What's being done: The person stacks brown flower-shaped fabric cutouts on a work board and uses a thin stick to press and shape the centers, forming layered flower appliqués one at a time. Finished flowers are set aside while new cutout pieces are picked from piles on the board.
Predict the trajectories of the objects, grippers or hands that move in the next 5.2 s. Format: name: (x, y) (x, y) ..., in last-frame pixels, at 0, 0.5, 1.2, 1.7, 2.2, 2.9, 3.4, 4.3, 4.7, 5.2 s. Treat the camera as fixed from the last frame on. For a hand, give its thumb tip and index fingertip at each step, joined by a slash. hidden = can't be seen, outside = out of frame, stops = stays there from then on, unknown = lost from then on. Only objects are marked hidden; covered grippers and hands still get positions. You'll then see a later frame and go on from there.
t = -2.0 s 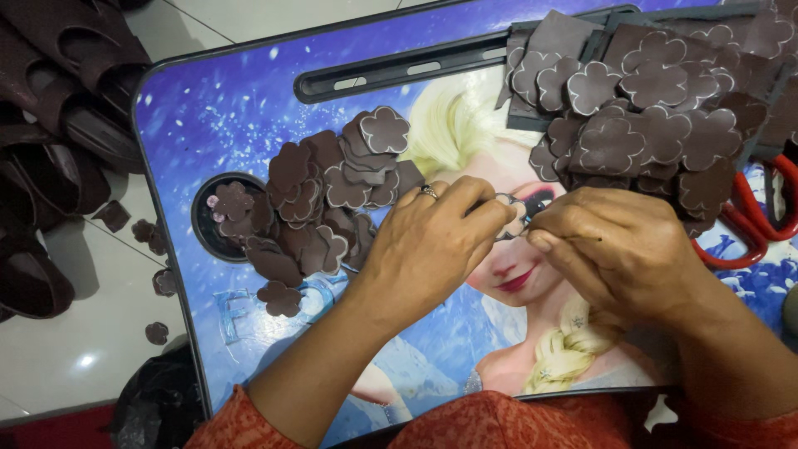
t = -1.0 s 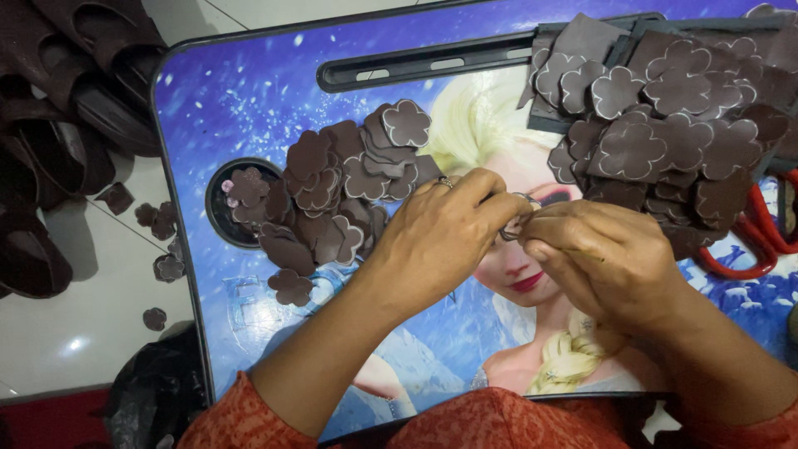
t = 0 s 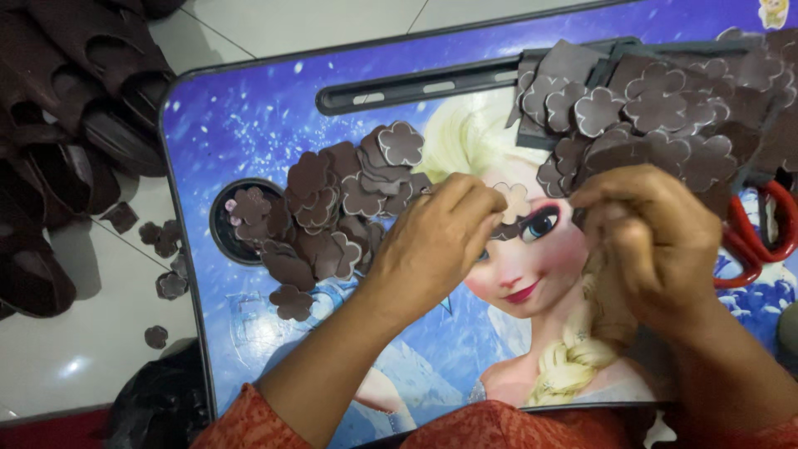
thin yellow stick: (598, 213) (580, 214) (562, 231) (596, 226) (593, 211) (626, 188) (660, 191) (665, 186) (626, 202) (583, 211)
pale flower-shaped template: (510, 201) (509, 173) (494, 165) (527, 182) (558, 197) (568, 180) (572, 192) (579, 184) (546, 214) (527, 222)
brown fabric cutout: (506, 227) (506, 227) (522, 222) hidden hidden (389, 134) stops
brown pentagonal fabric cutout: (433, 181) (433, 181) (433, 181) (433, 181) (476, 183) (525, 186) (544, 209) (527, 224) (522, 220) (519, 220)
left hand: (498, 224)/(498, 208) (491, 184)/(489, 170) (472, 179)/(475, 158) (540, 235)/(575, 204) (434, 156)/(423, 138) (510, 213)/(503, 159) (525, 237)/(521, 192) (538, 275)/(515, 179) (526, 256)/(508, 196) (513, 254)/(513, 197)
right hand: (627, 208)/(595, 200) (582, 228)/(567, 201) (535, 235)/(543, 209) (575, 232)/(571, 193) (571, 212)/(570, 187) (585, 189)/(591, 162) (600, 198)/(599, 173) (608, 182)/(611, 170) (573, 214)/(570, 194) (548, 222)/(547, 197)

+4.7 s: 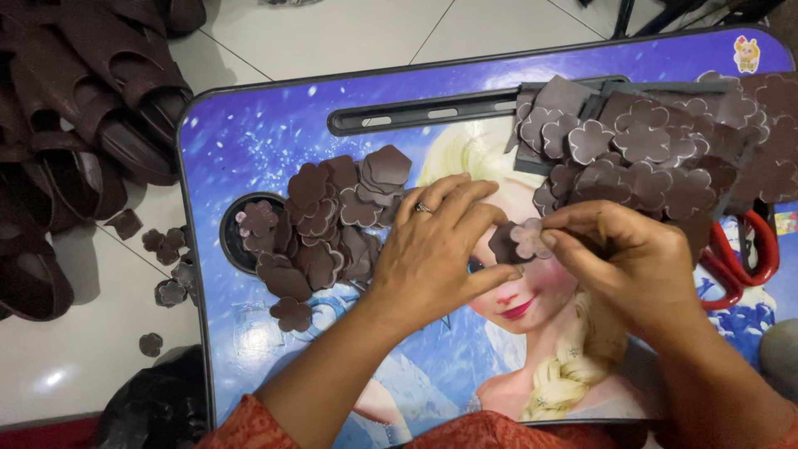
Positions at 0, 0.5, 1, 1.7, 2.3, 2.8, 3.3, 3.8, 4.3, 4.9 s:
thin yellow stick: (601, 229) (563, 236) (553, 239) (567, 230) (557, 242) (555, 244) (549, 248) (644, 246) (561, 260) (545, 265)
pale flower-shaped template: (530, 238) (512, 245) (511, 245) (515, 242) (513, 241) (511, 243) (512, 241) (508, 241) (514, 235) (515, 235)
left hand: (511, 277)/(495, 222) (499, 275)/(499, 223) (493, 278)/(495, 227) (495, 247)/(494, 228) (493, 248)/(493, 229) (490, 249)/(490, 230) (490, 265)/(508, 242) (514, 292)/(505, 245) (501, 301)/(506, 263) (501, 300)/(502, 275)
right hand: (554, 240)/(552, 221) (531, 246)/(531, 223) (527, 245)/(528, 228) (551, 237)/(553, 214) (544, 250)/(539, 229) (545, 251)/(537, 230) (540, 255)/(535, 232) (618, 235)/(589, 224) (528, 251)/(521, 246) (523, 258)/(516, 244)

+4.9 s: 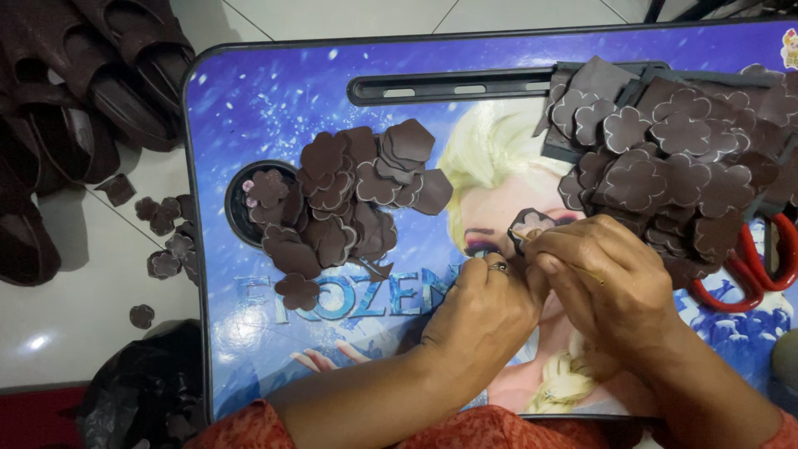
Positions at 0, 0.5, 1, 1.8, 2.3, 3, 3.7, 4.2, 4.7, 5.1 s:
thin yellow stick: (567, 261) (571, 265) (565, 262) (596, 242) (572, 243) (574, 242) (580, 236) (592, 237) (603, 238) (598, 245)
left hand: (513, 293)/(516, 268) (511, 295)/(516, 267) (508, 298)/(515, 268) (512, 297)/(518, 245) (512, 292)/(521, 240) (514, 293)/(521, 241) (507, 292)/(523, 240) (507, 289)/(522, 243) (514, 282)/(525, 237) (522, 284)/(530, 227)
right hand: (544, 253)/(540, 238) (543, 257)/(542, 245) (544, 258)/(546, 244) (570, 231)/(558, 232) (554, 234)/(546, 233) (556, 232)/(549, 233) (559, 227)/(553, 226) (571, 225)/(569, 225) (578, 226)/(576, 226) (571, 236)/(578, 240)

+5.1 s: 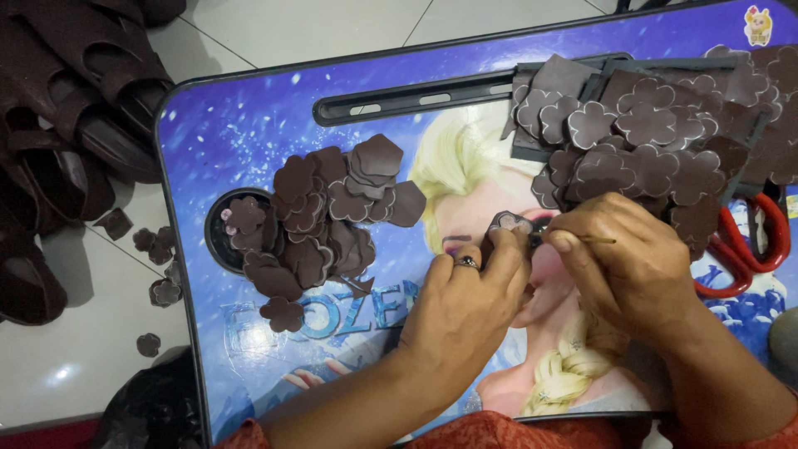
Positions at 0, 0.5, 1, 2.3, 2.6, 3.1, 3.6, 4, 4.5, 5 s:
thin yellow stick: (581, 238) (581, 232) (569, 242) (567, 262) (558, 263) (549, 272) (549, 273) (564, 263) (563, 263) (572, 252)
left hand: (512, 283)/(515, 225) (510, 287)/(509, 234) (493, 274)/(514, 228) (484, 258)/(507, 235) (487, 256)/(507, 235) (487, 256)/(509, 235) (482, 253)/(507, 235) (502, 250)/(503, 237) (499, 253)/(506, 237) (482, 259)/(509, 234)
right hand: (555, 231)/(561, 234) (556, 225)/(561, 226) (548, 238)/(557, 244) (543, 266)/(543, 254) (537, 267)/(534, 256) (519, 270)/(521, 259) (519, 268)/(522, 257) (538, 261)/(539, 257) (534, 263)/(534, 255) (548, 254)/(551, 247)

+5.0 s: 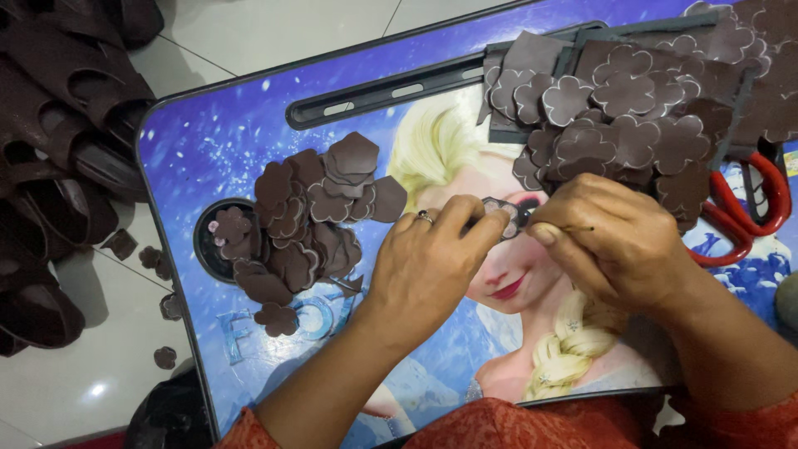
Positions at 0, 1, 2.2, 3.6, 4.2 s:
thin yellow stick: (564, 227) (557, 214) (564, 215) (565, 212) (563, 245)
pale flower-shaped template: (501, 218) (499, 220) (500, 217) (476, 205) (511, 256)
brown pentagonal fabric cutout: (503, 220) (502, 221) (504, 218) (538, 225) hidden
left hand: (475, 242)/(500, 214) (478, 242)/(499, 216) (478, 240)/(499, 217) (465, 210)/(463, 187) (491, 224)/(487, 204)
right hand: (540, 231)/(542, 224) (537, 213)/(536, 205) (540, 213)/(541, 205) (545, 237)/(546, 210) (530, 257)/(527, 237)

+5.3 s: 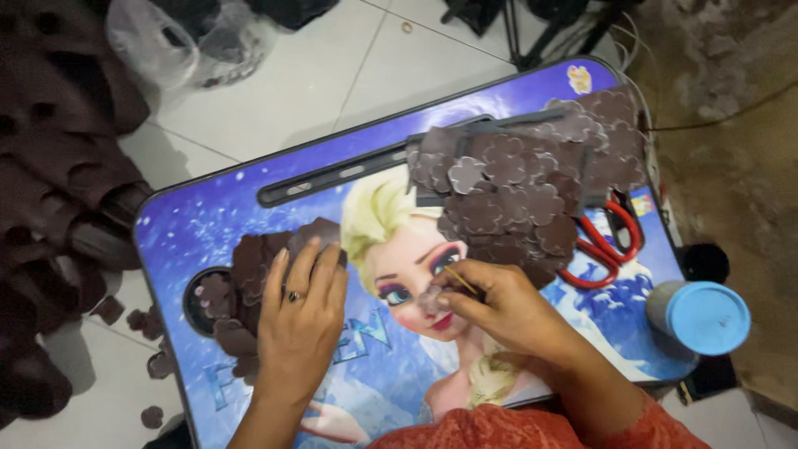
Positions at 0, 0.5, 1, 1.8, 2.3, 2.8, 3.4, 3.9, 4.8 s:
thin yellow stick: (461, 281) (496, 306) (523, 266) (470, 261) (468, 265) (470, 266) (475, 283) stops
pale flower-shaped template: (433, 299) (463, 314) (480, 281) (440, 281) stops
brown pentagonal fabric cutout: hidden (410, 269) (431, 269) (421, 282) (418, 283) (420, 283) (429, 282) stops
left hand: (341, 284)/(338, 264) (397, 300)/(397, 284) (426, 287)/(417, 256) (433, 303)/(420, 275) (426, 298)/(417, 274) (430, 303)/(418, 274) stops
right hand: (446, 297)/(439, 280) (481, 316)/(480, 305) (499, 283)/(495, 270) (455, 277)/(450, 258) (451, 277)/(446, 257) (451, 279)/(448, 258) (461, 306)/(462, 269) (452, 301)/(459, 272) (454, 305)/(461, 268)

